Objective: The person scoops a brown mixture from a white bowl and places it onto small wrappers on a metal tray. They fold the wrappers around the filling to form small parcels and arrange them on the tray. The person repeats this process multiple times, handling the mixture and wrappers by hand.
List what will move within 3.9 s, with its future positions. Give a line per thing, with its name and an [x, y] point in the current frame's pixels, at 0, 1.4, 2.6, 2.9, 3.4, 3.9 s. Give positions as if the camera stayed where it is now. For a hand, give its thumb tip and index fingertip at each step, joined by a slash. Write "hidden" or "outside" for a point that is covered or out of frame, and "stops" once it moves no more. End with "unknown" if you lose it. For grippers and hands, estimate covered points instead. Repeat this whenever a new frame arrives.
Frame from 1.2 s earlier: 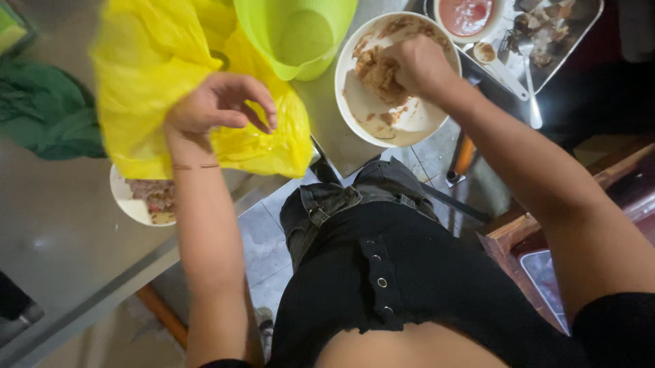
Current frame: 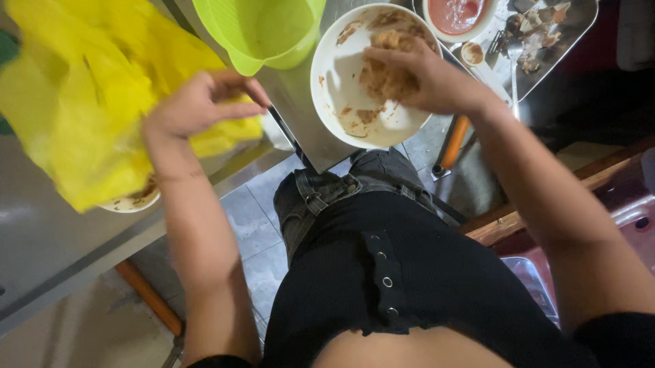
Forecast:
brown dough-like mixture: [389, 70] [350, 65] [354, 69] [373, 62] [360, 92] [385, 78]
left hand: [260, 116]/[268, 107] [301, 118]/[305, 109] stops
right hand: [394, 97]/[370, 49] [343, 89]/[332, 64] [383, 68]/[354, 45] [396, 86]/[367, 41] [358, 94]/[329, 80] [397, 91]/[369, 54]

